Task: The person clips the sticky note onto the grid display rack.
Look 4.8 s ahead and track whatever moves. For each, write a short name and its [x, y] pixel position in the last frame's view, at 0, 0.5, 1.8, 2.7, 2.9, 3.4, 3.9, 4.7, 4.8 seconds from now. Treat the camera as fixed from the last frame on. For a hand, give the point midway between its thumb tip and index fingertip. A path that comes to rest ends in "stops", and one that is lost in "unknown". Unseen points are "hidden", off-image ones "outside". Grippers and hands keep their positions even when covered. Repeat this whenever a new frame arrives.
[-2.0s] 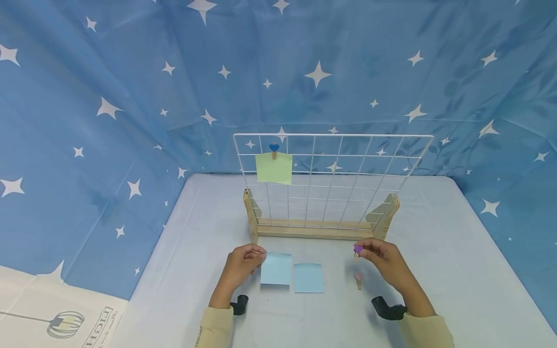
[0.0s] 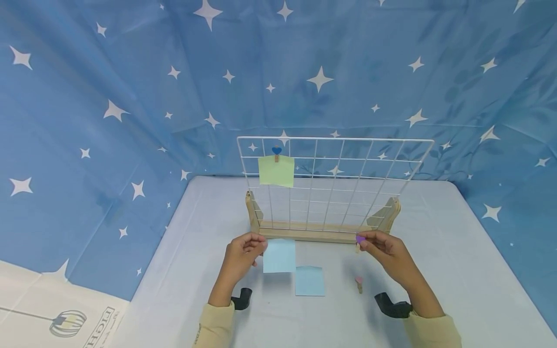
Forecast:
light blue sticky note: [279, 256] [282, 254] [285, 247] [291, 240] [290, 239] [291, 237] [292, 235] [298, 232] [299, 231]
wooden clip with purple heart: [359, 242] [358, 241] [356, 235] [355, 231] [356, 229] [355, 226] [353, 221] stops
left hand: [271, 244] [272, 242] [274, 235] [280, 227] [280, 227] [280, 224] [281, 223] [288, 218] [289, 217]
right hand: [365, 242] [364, 240] [362, 235] [360, 232] [361, 231] [360, 226] [358, 221] stops

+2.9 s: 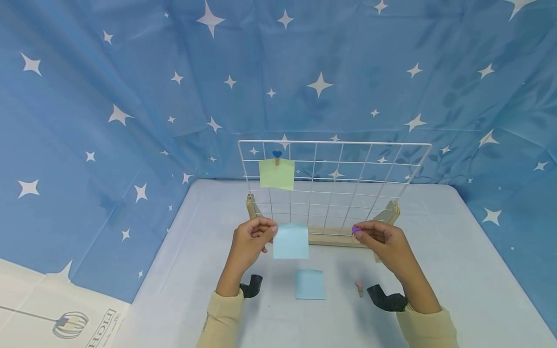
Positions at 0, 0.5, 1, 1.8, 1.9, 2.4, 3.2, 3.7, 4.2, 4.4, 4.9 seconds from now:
light blue sticky note: [291, 242] [291, 239] [292, 237] [298, 234] [299, 233] [302, 230] [306, 222] [308, 219] [310, 214] [311, 213] [312, 208]
wooden clip with purple heart: [356, 232] [355, 228] [353, 224] [352, 222] [351, 221] [350, 218] [351, 210] [352, 207] [352, 202] [353, 201] [354, 198]
left hand: [280, 229] [281, 226] [282, 225] [289, 220] [289, 219] [292, 216] [297, 208] [299, 205] [300, 199] [301, 198] [302, 195]
right hand: [360, 233] [360, 228] [358, 224] [356, 221] [356, 220] [355, 217] [357, 209] [357, 204] [358, 200] stops

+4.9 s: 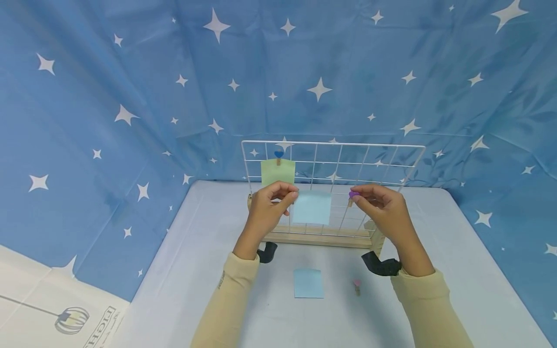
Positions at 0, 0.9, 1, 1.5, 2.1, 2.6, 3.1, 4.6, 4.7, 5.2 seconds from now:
light blue sticky note: [312, 207] [317, 201] [317, 200] [318, 197] [320, 192] [322, 190] [323, 189] [325, 179] stops
wooden clip with purple heart: [352, 197] [353, 192] [353, 192] [353, 189] [350, 185] [350, 181] [348, 179] [341, 164] [340, 164] [336, 160]
left hand: [302, 194] [306, 186] [307, 186] [308, 183] [310, 178] [313, 176] [314, 173] [315, 165] stops
right hand: [357, 196] [359, 190] [359, 190] [359, 188] [358, 183] [356, 180] [354, 178] [349, 162] [348, 161] [346, 156]

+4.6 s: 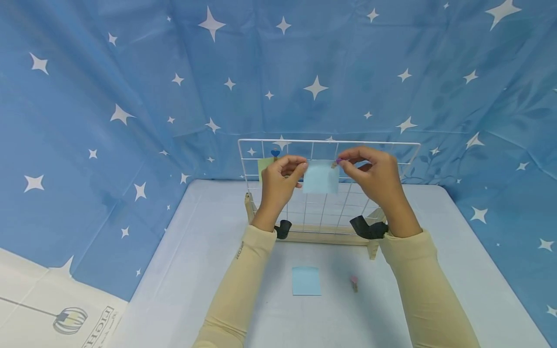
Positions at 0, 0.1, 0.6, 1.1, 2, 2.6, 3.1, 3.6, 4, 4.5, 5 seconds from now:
wooden clip with purple heart: [337, 162] [336, 162] [333, 158] [326, 158] stops
left hand: [312, 163] [312, 163] [313, 162] [314, 161] [313, 161] [307, 168] [306, 180] [305, 191] [303, 199] [302, 208] [300, 216]
right hand: [345, 160] [345, 159] [342, 154] [332, 154] [342, 158] [343, 165] [346, 179] [353, 190] [356, 197] [357, 208] [361, 219]

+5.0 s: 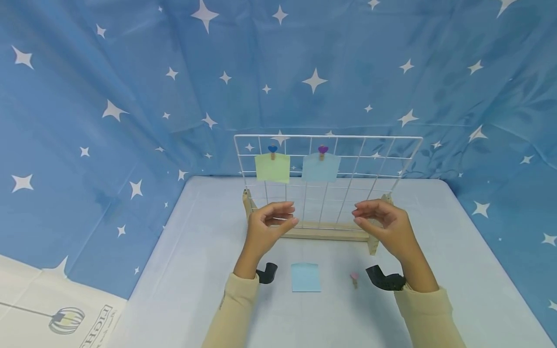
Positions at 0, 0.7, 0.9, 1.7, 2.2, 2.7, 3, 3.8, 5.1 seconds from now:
left hand: [298, 214] [297, 225] [297, 229] [295, 237] [296, 243] [295, 247] [295, 249] [297, 254] [297, 259]
right hand: [361, 217] [366, 226] [367, 228] [368, 237] [370, 242] [370, 246] [370, 248] [369, 253] [365, 265]

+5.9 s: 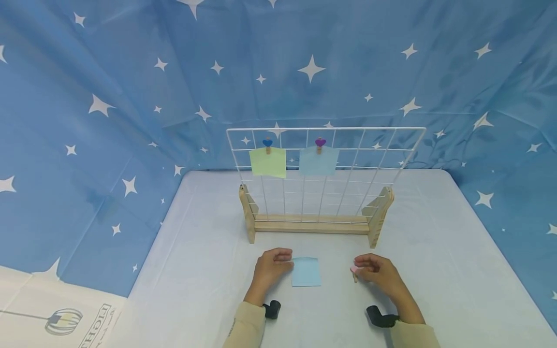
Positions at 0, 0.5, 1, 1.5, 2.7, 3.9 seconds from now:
light blue sticky note: [305, 272] [308, 274] [304, 270] [303, 265] [308, 259] [311, 247]
wooden clip with pink heart: [354, 273] [355, 273] [354, 273] [358, 258] [359, 249] [366, 238]
left hand: [297, 260] [297, 263] [294, 260] [293, 252] [298, 247] [301, 233]
right hand: [361, 268] [359, 271] [361, 272] [365, 256] [364, 248] [371, 236]

